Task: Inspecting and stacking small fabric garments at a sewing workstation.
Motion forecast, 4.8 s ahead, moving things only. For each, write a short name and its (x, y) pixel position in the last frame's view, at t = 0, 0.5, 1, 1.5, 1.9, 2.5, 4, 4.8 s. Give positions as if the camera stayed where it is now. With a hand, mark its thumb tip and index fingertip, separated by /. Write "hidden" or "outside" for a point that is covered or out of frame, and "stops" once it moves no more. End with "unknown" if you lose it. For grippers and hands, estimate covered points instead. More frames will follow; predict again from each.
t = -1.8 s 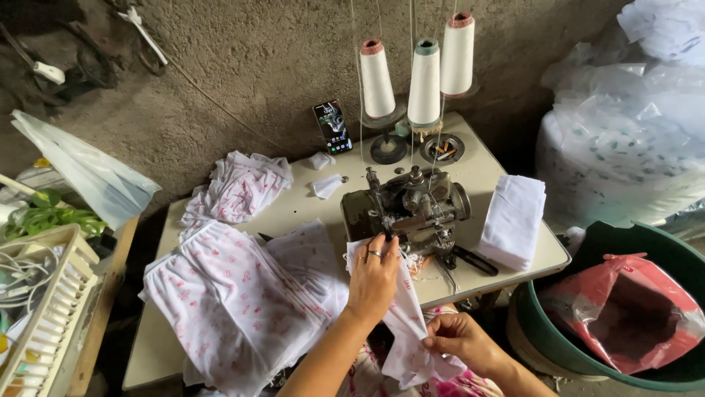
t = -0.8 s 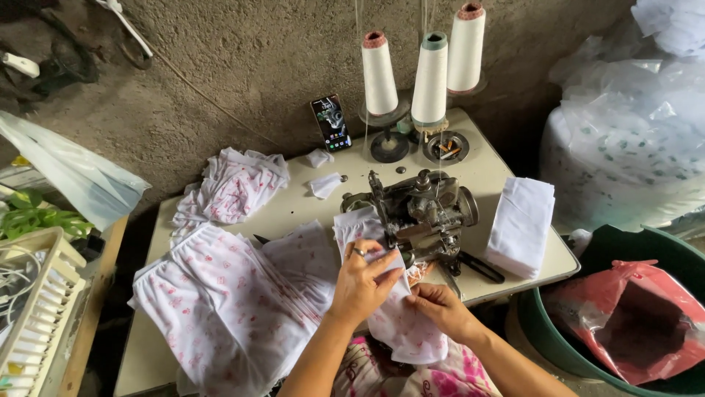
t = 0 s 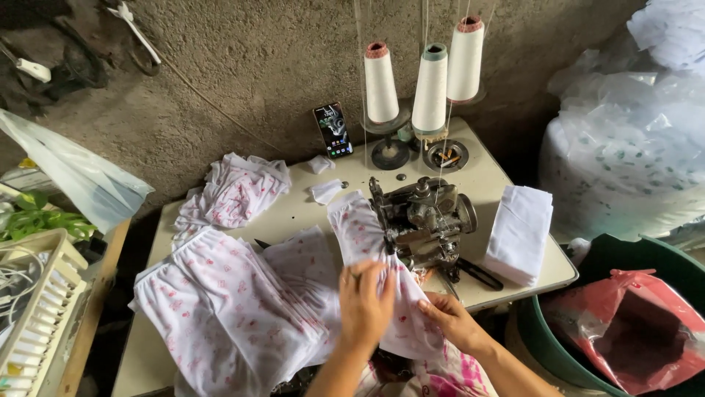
white pink-print underwear: (394, 281) (393, 287) (392, 290) (391, 289) (391, 287) (400, 281) (396, 312) (388, 289)
left hand: (393, 271)/(385, 264) (388, 360)/(387, 361) (380, 353)/(378, 358) (460, 354)/(455, 352) (461, 356)/(459, 350) (416, 303)/(468, 293) (405, 278)/(398, 258) (391, 264)/(393, 261)
right hand: (419, 304)/(421, 324) (463, 340)/(441, 331) (459, 340)/(465, 344) (467, 352)/(464, 345) (473, 354)/(464, 340) (482, 309)/(482, 301) (429, 361)/(435, 359) (410, 323)/(421, 321)

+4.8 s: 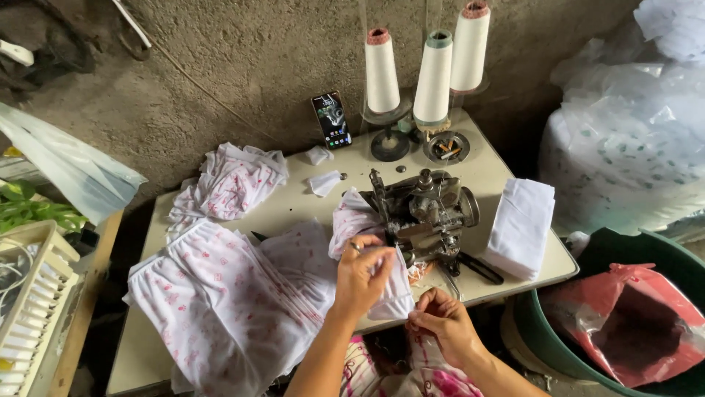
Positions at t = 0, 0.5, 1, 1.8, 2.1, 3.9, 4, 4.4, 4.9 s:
white pink-print underwear: (388, 281) (370, 246) (358, 219) (354, 311) (411, 328) (347, 394) outside (233, 321) (213, 302)
left hand: (391, 256)/(393, 252) (350, 205)/(351, 205) (332, 179)/(333, 182) (338, 316)/(334, 287) (410, 370)/(410, 352) outside outside (73, 359)/(58, 343) (160, 389)/(146, 379)
right hand: (410, 314)/(421, 312) (403, 286)/(398, 274) (406, 264)/(390, 248) (406, 273)/(398, 276) (411, 269)/(415, 268) outside (375, 396)/outside (234, 252)/(244, 253) (272, 305)/(278, 308)

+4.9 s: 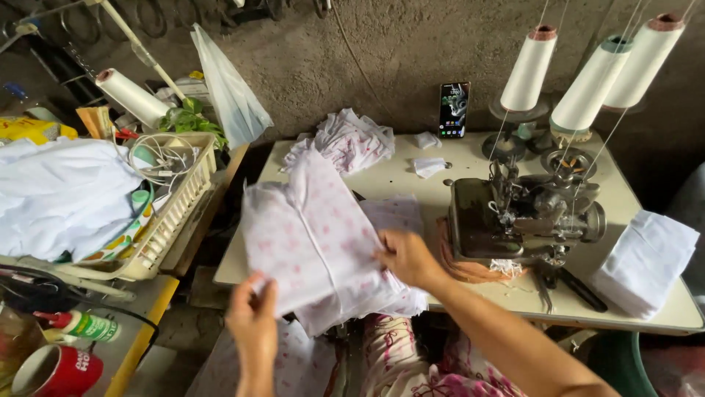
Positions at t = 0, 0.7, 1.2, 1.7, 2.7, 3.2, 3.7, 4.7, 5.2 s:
white pink-print underwear: (311, 240) (320, 226) stops
white pink-print underwear: hidden hidden (352, 147) (365, 142) (502, 325) (512, 340) (556, 347) (544, 321) (542, 331)
left hand: (271, 287)/(261, 276) (387, 282)/(368, 261) (384, 177)/(384, 175) (357, 132)/(356, 131) (471, 294)/(479, 289) (509, 290)/(507, 285) (464, 286)/(473, 272) (505, 342)/(514, 310) (576, 268)/(560, 249)
right hand: (371, 254)/(376, 258) (459, 319)/(437, 282) unknown

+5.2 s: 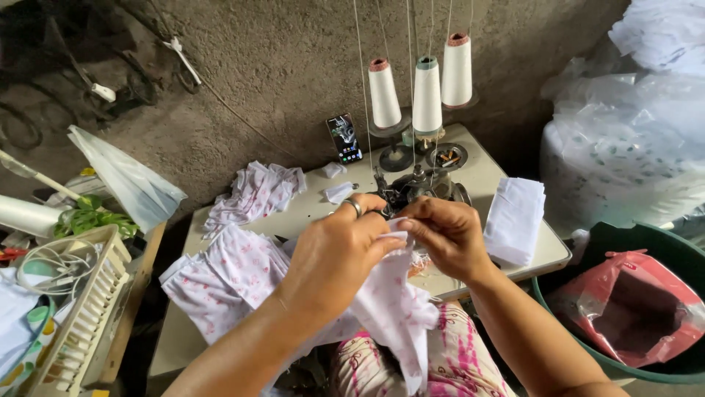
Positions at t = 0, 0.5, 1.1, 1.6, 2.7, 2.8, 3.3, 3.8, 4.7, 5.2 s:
white pink-print underwear: (391, 303) (355, 272) (353, 277) (375, 273) (411, 302) (410, 302) (402, 295) (397, 285) (395, 271) (394, 263)
left hand: (400, 245)/(384, 234) (351, 216)/(351, 207) (309, 226)/(308, 217) (361, 209)/(360, 207) (398, 254)/(398, 231) (403, 252)/(399, 231) (405, 254)/(399, 236) (404, 255)/(400, 240) (403, 241)/(374, 215) (390, 307)/(384, 311)
right hand: (402, 225)/(398, 223) (386, 284)/(390, 277) (406, 282)/(404, 276) (414, 310)/(410, 299) (432, 330)/(432, 331) (430, 330)/(429, 330) (418, 314)/(421, 314) (415, 297)/(415, 297) (417, 280)/(416, 285) (434, 308)/(429, 309)

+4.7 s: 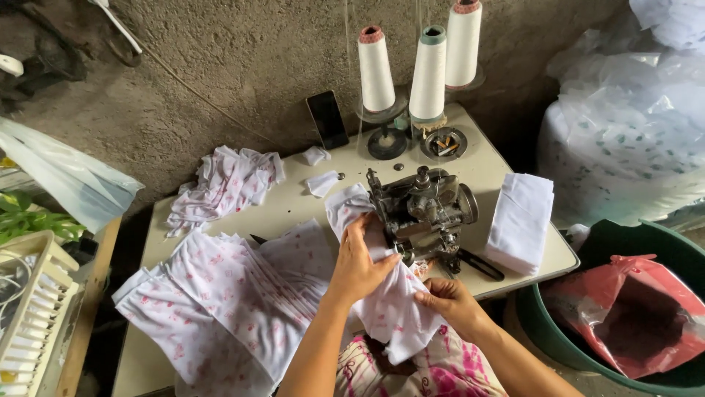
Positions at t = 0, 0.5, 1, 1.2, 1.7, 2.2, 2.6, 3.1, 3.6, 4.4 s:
white pink-print underwear: (391, 289) (388, 278) (387, 276) (387, 277) (388, 277) (377, 279) (388, 287) (406, 286) (409, 306) (381, 256)
left hand: (401, 257)/(366, 223) (385, 328)/(377, 330) (438, 350)/(435, 343) (444, 353)/(440, 343) (438, 321)/(458, 344) (313, 248)/(308, 262) (366, 280)/(361, 282) (401, 272)/(396, 266) (405, 271)/(395, 251) (399, 271)/(398, 257)
right hand: (415, 298)/(413, 302) (436, 333)/(428, 332) (445, 344)/(444, 343) (450, 351)/(445, 350) (452, 338)/(458, 327) (443, 354)/(441, 333) (444, 361)/(449, 360) (452, 358)/(443, 330) (452, 365)/(451, 365) (410, 326)/(417, 325)

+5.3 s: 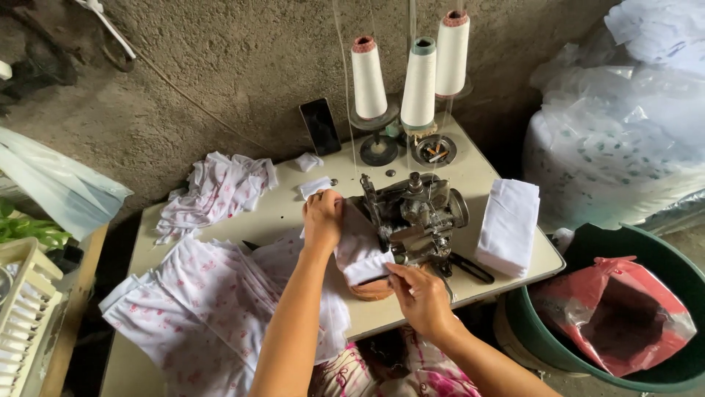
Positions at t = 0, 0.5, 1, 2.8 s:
white pink-print underwear: (357, 243) (347, 227) (345, 300) outside
left hand: (337, 200)/(340, 205) (323, 191)/(320, 192) (331, 302)/(323, 282) outside
right hand: (394, 281)/(389, 264) (401, 274)/(393, 261) (408, 279)/(405, 283) (421, 381)/(415, 383)

